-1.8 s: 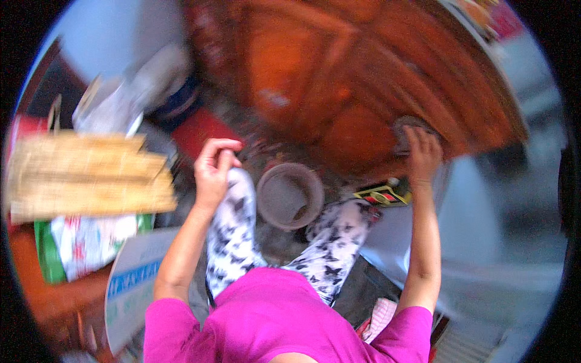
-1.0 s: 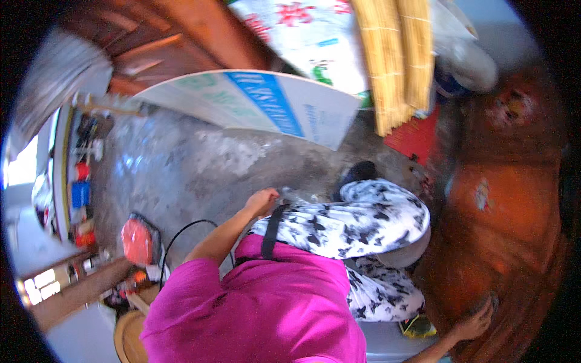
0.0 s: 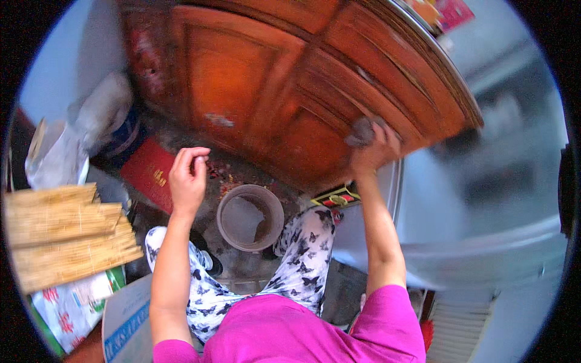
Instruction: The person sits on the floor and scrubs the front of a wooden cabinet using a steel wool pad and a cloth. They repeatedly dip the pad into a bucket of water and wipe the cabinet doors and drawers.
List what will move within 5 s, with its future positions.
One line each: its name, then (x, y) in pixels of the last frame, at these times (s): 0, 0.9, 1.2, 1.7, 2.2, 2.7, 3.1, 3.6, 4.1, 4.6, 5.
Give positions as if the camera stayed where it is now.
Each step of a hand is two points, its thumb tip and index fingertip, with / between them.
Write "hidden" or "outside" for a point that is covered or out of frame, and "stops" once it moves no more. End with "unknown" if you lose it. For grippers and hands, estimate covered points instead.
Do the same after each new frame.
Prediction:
gray cloth: (363, 132) (326, 134) (264, 103) (353, 153) (355, 165) (322, 182) (323, 196) (305, 193) (313, 185) (303, 190) (296, 189)
left hand: (199, 157)/(203, 152) (221, 158)/(225, 154) (225, 157)/(229, 155) (229, 159)/(233, 157) (228, 157)/(232, 154) (205, 165)/(207, 163) (209, 164)/(211, 163) (223, 164)/(225, 162) (222, 163)/(226, 161) (217, 166)/(221, 165) (224, 164)/(228, 161)
right hand: (364, 134)/(372, 122) (337, 140)/(333, 121) (272, 105)/(271, 94) (360, 163)/(364, 147) (360, 175)/(363, 162) (314, 183)/(333, 181) (318, 194)/(326, 193) (307, 189)/(306, 189) (325, 182)/(326, 177) (307, 187)/(303, 181) (302, 182)/(298, 177)

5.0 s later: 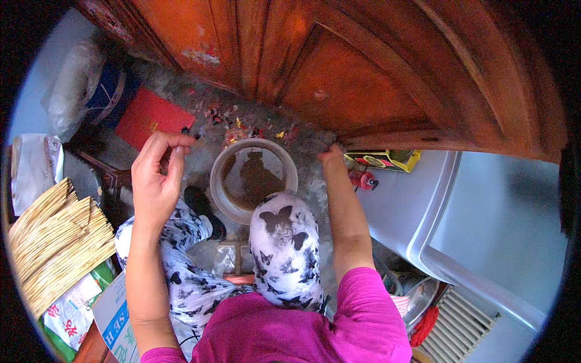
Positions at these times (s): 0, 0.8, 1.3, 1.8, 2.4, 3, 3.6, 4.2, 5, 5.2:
gray cloth: (322, 142) (321, 140) (295, 123) (276, 116) (332, 159) (253, 113) (308, 139) (330, 159) (335, 167) (328, 163)
left hand: (179, 149)/(185, 142) (179, 154)/(185, 146) (176, 155)/(184, 149) (172, 155)/(179, 148) (163, 162)/(170, 155) (176, 149)/(184, 142) (171, 156)/(179, 149) (171, 154)/(178, 147) (174, 163)/(182, 155) (180, 158)/(190, 150)
right hand: (332, 134)/(326, 127) (324, 154)/(324, 137) (304, 134)/(292, 122) (290, 123)/(277, 109) (334, 160)/(343, 149) (261, 120)/(261, 105) (304, 136)/(310, 125) (333, 149)/(333, 147) (343, 159)/(334, 157) (338, 151)/(330, 147)

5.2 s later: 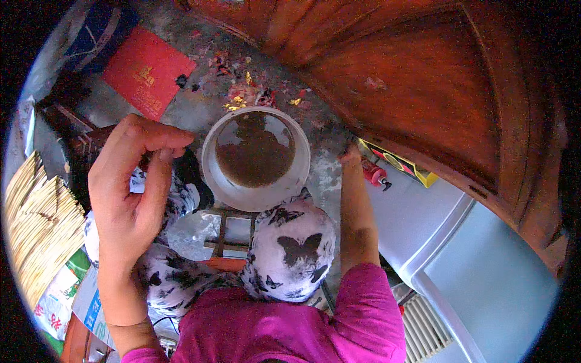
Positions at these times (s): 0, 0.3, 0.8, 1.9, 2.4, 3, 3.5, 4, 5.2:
gray cloth: (338, 142) (341, 137) (348, 135) (157, 138) (83, 134) (98, 132) (110, 118) (124, 111) (121, 109)
steel wool pad: hidden hidden hidden hidden hidden (242, 162) (247, 169) (260, 155) (265, 179)
left hand: (160, 152)/(174, 141) (157, 146)/(172, 137) (180, 139)/(193, 128) (168, 85)/(197, 88) (38, 132)/(78, 83) (49, 120)/(89, 79) (62, 98)/(111, 61) (74, 96)/(133, 67) (75, 90)/(126, 64)
right hand: (351, 132)/(343, 126) (357, 131)/(351, 122) (357, 125)/(353, 117) (189, 242)/(141, 128) (250, 157)/(257, 135) (241, 177)/(245, 160) (243, 177)/(237, 157) (265, 166)/(248, 151) (269, 181)/(258, 169)

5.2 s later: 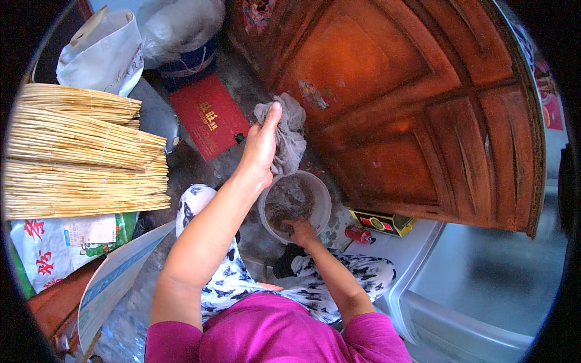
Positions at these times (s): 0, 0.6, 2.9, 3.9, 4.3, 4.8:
gray cloth: (286, 132) (257, 93) (263, 106) (266, 110) stops
steel wool pad: (288, 228) (320, 121) (270, 0) (258, 20) outside (275, 25)
left hand: (275, 103)/(290, 112) (222, 71)/(249, 64) (240, 99)/(259, 102) (246, 101)/(264, 106) stops
right hand: (291, 229)/(283, 219) (332, 129)/(324, 111) outside (257, 31)/(261, 29) outside (277, 30)/(276, 29)

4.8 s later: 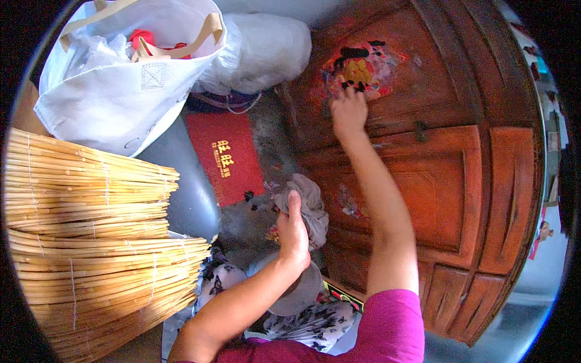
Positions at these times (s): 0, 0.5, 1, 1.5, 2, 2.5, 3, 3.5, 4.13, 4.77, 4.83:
gray cloth: (308, 211) (312, 215) (311, 218) (317, 223) (327, 233) (339, 243) (345, 250) stops
steel wool pad: (340, 95) (350, 101) (341, 127) (328, 162) (351, 275) (331, 246) (332, 248) (333, 246) (335, 250) stops
left hand: (289, 193)/(299, 196) (296, 198)/(306, 199) (296, 199)/(307, 201) (297, 198)/(314, 196) (321, 211)/(336, 205) (341, 225)/(351, 219) (350, 234)/(358, 230) (348, 234)/(355, 228) (347, 235)/(355, 230) (347, 238)/(356, 234) (346, 233)/(355, 228)
right hand: (340, 103)/(337, 100) (361, 103)/(360, 99) (405, 90)/(402, 87) (343, 178)/(340, 152) (350, 271)/(348, 268) (333, 246)/(331, 243) (336, 248)/(336, 244) (338, 247)/(338, 244) (340, 250)/(339, 246) (335, 254)/(335, 251) (339, 250)/(338, 247)

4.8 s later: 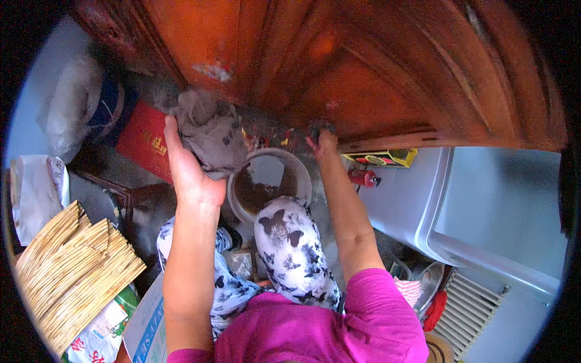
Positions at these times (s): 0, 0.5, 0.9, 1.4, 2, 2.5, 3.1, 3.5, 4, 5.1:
steel wool pad: (320, 129) (321, 115) (334, 111) (323, 112) (327, 115) (321, 114) (321, 119) (322, 113) (321, 115) (325, 112)
right hand: (323, 123)/(323, 121) (325, 112)/(322, 106) (332, 112)/(327, 107) (330, 111)/(325, 107) (332, 112)/(328, 110) (326, 108)/(321, 108) (325, 112)/(322, 112) (330, 106)/(326, 106) stops

